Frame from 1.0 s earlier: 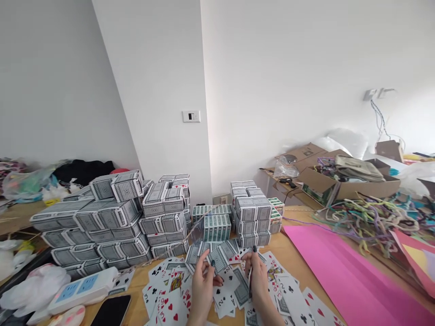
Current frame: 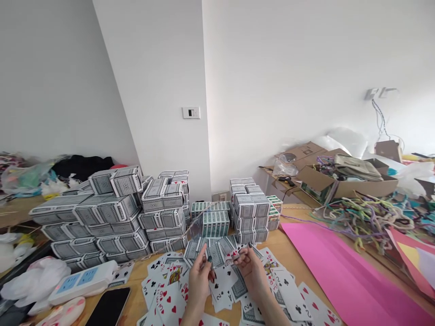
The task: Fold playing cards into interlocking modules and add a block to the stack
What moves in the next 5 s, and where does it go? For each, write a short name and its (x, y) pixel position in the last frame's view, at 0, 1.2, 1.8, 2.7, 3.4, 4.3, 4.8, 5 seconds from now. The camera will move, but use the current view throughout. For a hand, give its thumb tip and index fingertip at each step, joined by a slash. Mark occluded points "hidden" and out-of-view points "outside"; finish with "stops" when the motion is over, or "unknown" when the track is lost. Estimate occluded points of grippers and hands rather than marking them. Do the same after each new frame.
folded grey-backed card module: (209, 257) (208, 248) (210, 248) (217, 251) (223, 253) (224, 257) stops
red-suit playing card with grey back: (238, 257) (231, 247) (229, 250) (232, 256) stops
left hand: (209, 257)/(205, 245) (201, 247)/(200, 239) (203, 248)/(202, 238) (211, 254)/(211, 244) (217, 253)/(222, 252) stops
right hand: (249, 248)/(243, 256) (239, 250)/(240, 261) (236, 251)/(240, 263) (237, 253)/(241, 266) unknown

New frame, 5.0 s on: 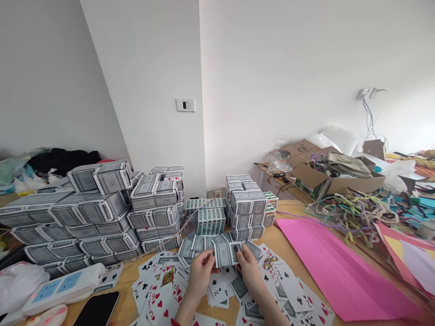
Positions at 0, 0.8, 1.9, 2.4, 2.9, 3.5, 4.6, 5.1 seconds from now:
folded grey-backed card module: (221, 255) (220, 258) (206, 247) (205, 246) (207, 247) stops
red-suit playing card with grey back: (229, 254) (225, 258) (214, 244) (213, 242) (216, 242) (219, 248) stops
folded grey-backed playing card: (254, 250) (254, 250) (254, 250) (254, 250) (250, 249) (237, 249) stops
left hand: (216, 254)/(218, 250) (212, 256)/(209, 248) (205, 246)/(205, 243) (205, 247)/(204, 242) (209, 248)/(200, 241) (213, 251)/(203, 241) (201, 248)/(197, 241) (201, 249)/(194, 244)
right hand: (236, 248)/(235, 255) (232, 249)/(231, 265) (226, 295)/(227, 265) (239, 259)/(238, 260) (253, 255)/(254, 248) (240, 249)/(240, 237) (238, 252)/(242, 242) (237, 252)/(243, 245)

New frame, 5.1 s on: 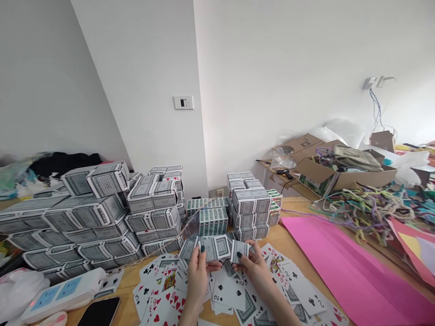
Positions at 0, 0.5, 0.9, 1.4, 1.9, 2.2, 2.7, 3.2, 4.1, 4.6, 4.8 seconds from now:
folded grey-backed card module: (213, 248) (218, 251) (220, 252) (221, 255) (219, 257) (219, 258) (220, 260) stops
red-suit playing card with grey back: (220, 247) (224, 250) (225, 252) (225, 255) (225, 257) (225, 258) (225, 260) (227, 261) stops
folded grey-backed playing card: (240, 252) (241, 253) (240, 254) (239, 257) (238, 259) (237, 259) (238, 261) stops
left hand: (203, 251)/(196, 246) (207, 250)/(203, 244) (209, 252)/(204, 246) (211, 253)/(206, 246) (212, 254)/(210, 248) (212, 255)/(213, 254) (212, 256)/(214, 254) (214, 257)/(215, 258) (213, 258)/(211, 262) (214, 257)/(210, 266) (215, 258)/(213, 266)
right hand: (241, 254)/(247, 246) (239, 253)/(245, 248) (239, 255)/(241, 244) (239, 256)/(236, 245) (238, 258)/(234, 246) (238, 259)/(234, 247) (239, 261)/(235, 248) stops

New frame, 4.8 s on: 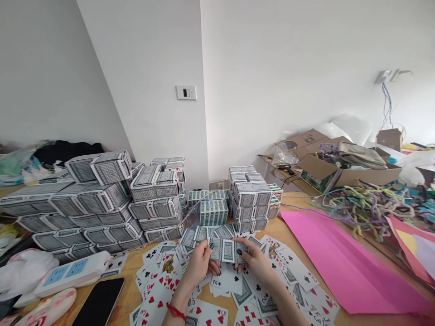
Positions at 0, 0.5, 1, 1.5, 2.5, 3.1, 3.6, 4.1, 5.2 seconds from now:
folded grey-backed card module: (222, 250) (223, 251) (223, 252) (227, 250) (202, 240) (202, 246) (203, 245) (202, 243) (200, 243)
two of spades playing card: (222, 278) (222, 278) (222, 278) (222, 278) (222, 278) (220, 274) (222, 269) (230, 251) (221, 249)
left hand: (215, 247)/(212, 254) (218, 248)/(218, 251) (219, 249)/(220, 252) (219, 247)/(220, 241) (202, 240)/(201, 234) (202, 239)/(204, 233) (202, 240)/(202, 235) (201, 240)/(200, 235) (196, 239)/(195, 234)
right hand: (238, 251)/(233, 241) (237, 252)/(231, 240) (235, 252)/(231, 241) (242, 242)/(240, 247) (220, 302)/(223, 266) (223, 292)/(227, 261) (227, 286)/(230, 262) (235, 245)/(234, 246) (229, 257)/(224, 253)

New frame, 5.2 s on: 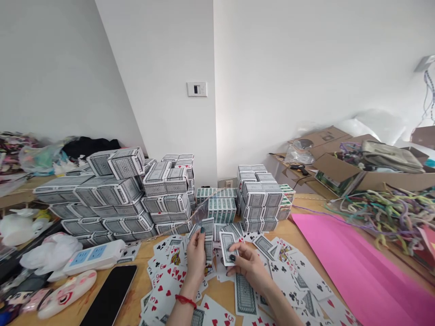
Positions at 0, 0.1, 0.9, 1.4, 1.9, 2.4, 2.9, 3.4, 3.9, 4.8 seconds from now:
folded grey-backed card module: (207, 239) (207, 238) (205, 238) (205, 239) (210, 241) (211, 242) (212, 243) (213, 242) (214, 243) (221, 245)
two of spades playing card: (228, 248) (229, 247) (225, 256) (226, 254) (223, 264) (226, 266) stops
left hand: (203, 235)/(202, 230) (203, 235)/(201, 230) (201, 234)/(198, 230) (201, 232)/(198, 228) (204, 235)/(201, 228) (206, 237)/(202, 229) (207, 236)/(206, 229) (208, 236)/(206, 229) (209, 238)/(207, 230) (215, 240)/(213, 233)
right hand: (235, 256)/(230, 251) (233, 256)/(231, 239) (230, 255)/(234, 266) (231, 254)/(232, 265) (226, 264)/(225, 273) (229, 265)/(228, 274) (230, 267)/(225, 273) (230, 267)/(226, 274) (231, 269)/(230, 278) (229, 262)/(230, 272)

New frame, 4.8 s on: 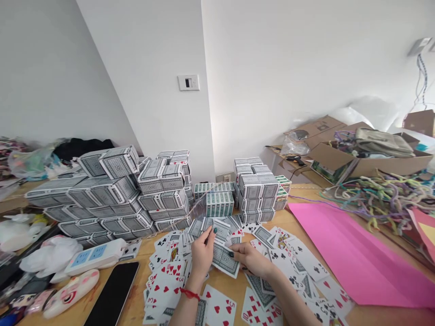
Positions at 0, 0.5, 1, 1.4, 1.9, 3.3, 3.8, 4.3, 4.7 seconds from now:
folded grey-backed card module: (220, 237) (214, 234) (215, 235) (216, 234) (215, 235) (215, 233) (214, 231) (212, 228) (210, 227)
two of spades playing card: (226, 260) (224, 248) (225, 249) (225, 247) (224, 247) (221, 245) (221, 240) (218, 238) (216, 235)
folded grey-backed playing card: (233, 224) (233, 224) (233, 224) (233, 224) (233, 224) (233, 224) (233, 224) (234, 229) (236, 234)
left hand: (214, 233)/(212, 226) (207, 230)/(209, 232) (207, 233)/(208, 231) (211, 231)/(209, 227) (211, 231)/(209, 227) (212, 231)/(207, 225) (207, 230)/(208, 225) (203, 227)/(203, 223) (201, 228)/(199, 222)
right hand: (228, 253)/(229, 263) (229, 246)/(232, 259) (226, 247)/(233, 261) (227, 245)/(234, 254) (229, 244)/(233, 252) unknown

